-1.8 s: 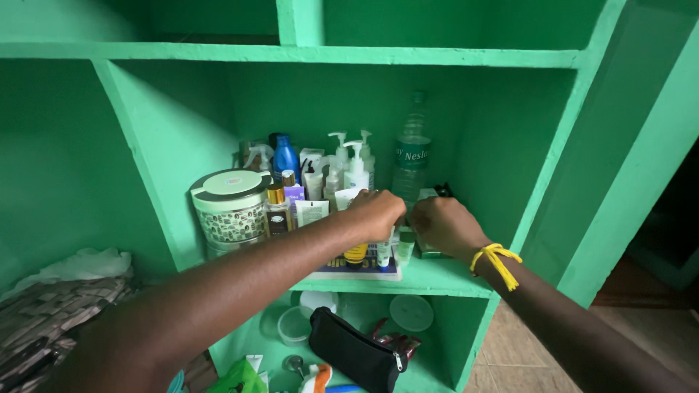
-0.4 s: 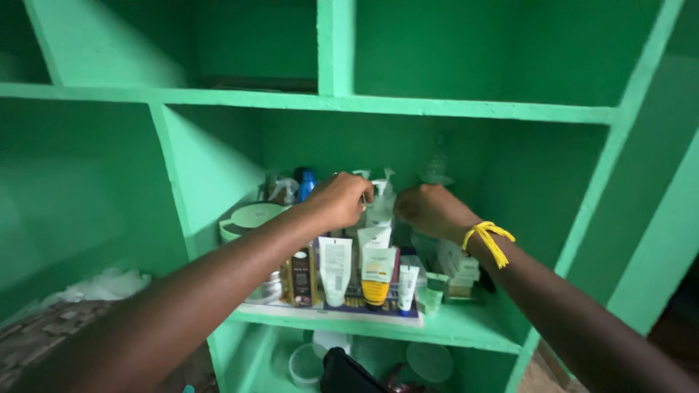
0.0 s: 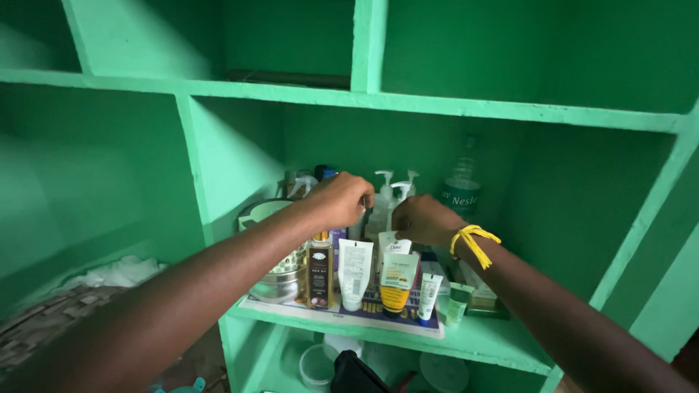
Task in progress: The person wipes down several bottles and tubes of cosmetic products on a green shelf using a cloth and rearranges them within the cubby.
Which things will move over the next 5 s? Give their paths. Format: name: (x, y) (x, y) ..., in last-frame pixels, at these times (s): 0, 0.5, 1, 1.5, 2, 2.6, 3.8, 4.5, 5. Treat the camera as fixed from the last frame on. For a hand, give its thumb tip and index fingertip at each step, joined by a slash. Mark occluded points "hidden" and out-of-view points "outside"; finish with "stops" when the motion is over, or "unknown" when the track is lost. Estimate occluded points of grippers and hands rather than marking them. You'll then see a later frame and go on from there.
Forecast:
white Dove tube: (393, 246) (426, 199) (498, 280) (498, 304) stops
white pump bottle: (398, 210) (398, 210) (398, 210) (398, 210) (398, 210) (398, 210) (403, 227) stops
left hand: (361, 209)/(369, 206) (367, 200)/(373, 198) (414, 202)/(419, 201) (407, 208)/(410, 207) (467, 269)/(466, 261) (472, 278)/(474, 275) (371, 227)/(378, 222) (371, 234)/(374, 225) (370, 243)/(376, 231)
right hand: (400, 238)/(397, 231) (444, 178)/(437, 168) (506, 246)/(498, 235) (513, 269)/(502, 264) (511, 282)/(501, 266) (528, 274)/(520, 264) (396, 196)/(396, 184) (407, 216)/(413, 173) (427, 234)/(428, 234)

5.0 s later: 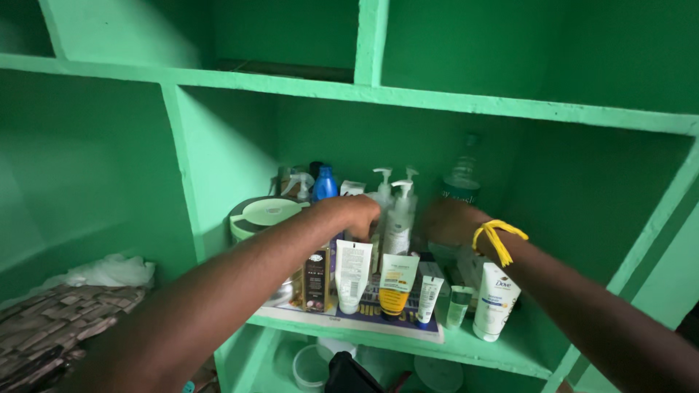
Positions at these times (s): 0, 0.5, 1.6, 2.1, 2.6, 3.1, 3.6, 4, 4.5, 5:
slim bright green stick: hidden hidden hidden hidden hidden hidden hidden (527, 215) (533, 327) (526, 334)
small clear spray bottle: (372, 250) (372, 251) (355, 224) (355, 223) (361, 231) stops
left hand: (363, 243)/(369, 230) (358, 247)/(376, 227) (365, 209)/(372, 198) (361, 206)/(368, 196) (391, 192)/(392, 178) (403, 199)/(412, 183) (427, 211)/(436, 197) (458, 231)/(459, 221) (502, 270)/(504, 260) (502, 281)/(507, 268)
right hand: (422, 234)/(422, 234) (405, 256)/(404, 255) (393, 214)/(406, 201) (396, 214)/(400, 208) (419, 238)/(409, 228) (415, 236)/(419, 232) (435, 221)/(437, 211) (545, 193)/(531, 190) (540, 301)/(544, 299) (532, 313)/(531, 310)

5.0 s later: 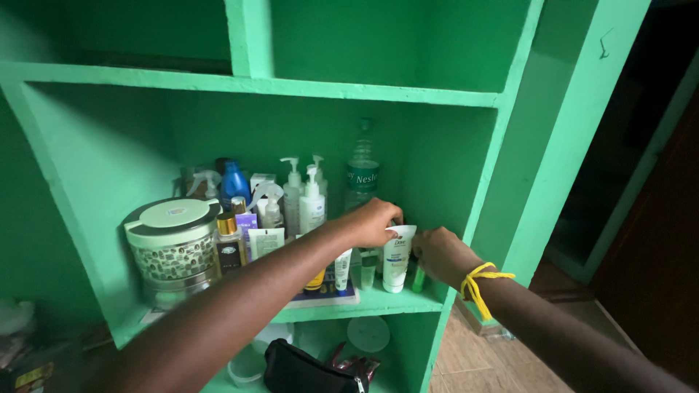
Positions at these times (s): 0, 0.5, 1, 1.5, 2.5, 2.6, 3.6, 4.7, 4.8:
small white tube with blue cap: (342, 271) (342, 271) (342, 271) (342, 271) (342, 271) (339, 272) (337, 221) (327, 227) (327, 226)
left hand: (396, 238)/(399, 226) (382, 226)/(381, 206) (254, 212)/(261, 198) (249, 243)/(258, 227) (258, 245)/(265, 234) (260, 245)/(266, 236) (309, 246)/(311, 232) (291, 256)/(296, 237) (291, 255)/(295, 236)
right hand: (422, 259)/(422, 258) (418, 255)/(412, 232) (299, 233)/(288, 216) (296, 252)/(291, 236) (323, 239)/(318, 231) (330, 248)/(326, 239) (341, 210)/(337, 203) (331, 211)/(328, 207) (331, 209)/(327, 205)

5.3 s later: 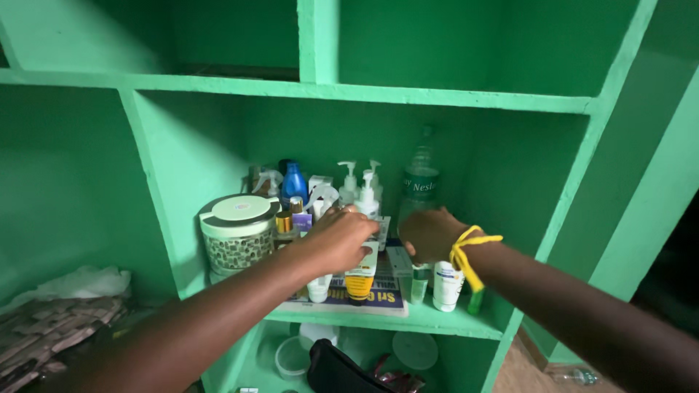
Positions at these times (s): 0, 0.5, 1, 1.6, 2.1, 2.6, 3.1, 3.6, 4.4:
white Dove tube: (447, 284) (447, 284) (447, 284) (448, 274) (429, 269) (423, 273) (417, 273) (420, 271) (423, 277)
small pale green tube: (418, 284) (402, 280) (392, 282) (390, 281) (389, 286) stops
left hand: (366, 253)/(371, 236) (363, 248)/(371, 239) (360, 247)/(370, 240) (388, 255)/(386, 243) (389, 259)/(396, 258) (383, 258)/(393, 256) (381, 257)/(391, 254) (378, 257)/(386, 260) (425, 248)/(431, 236)
right hand: (418, 261)/(414, 254) (401, 248)/(403, 246) (392, 259)/(391, 258) (443, 259)/(432, 239) (429, 250)/(414, 238) (421, 254)/(405, 237) (417, 253)/(402, 235) (421, 246)/(403, 235) (472, 264)/(479, 258)

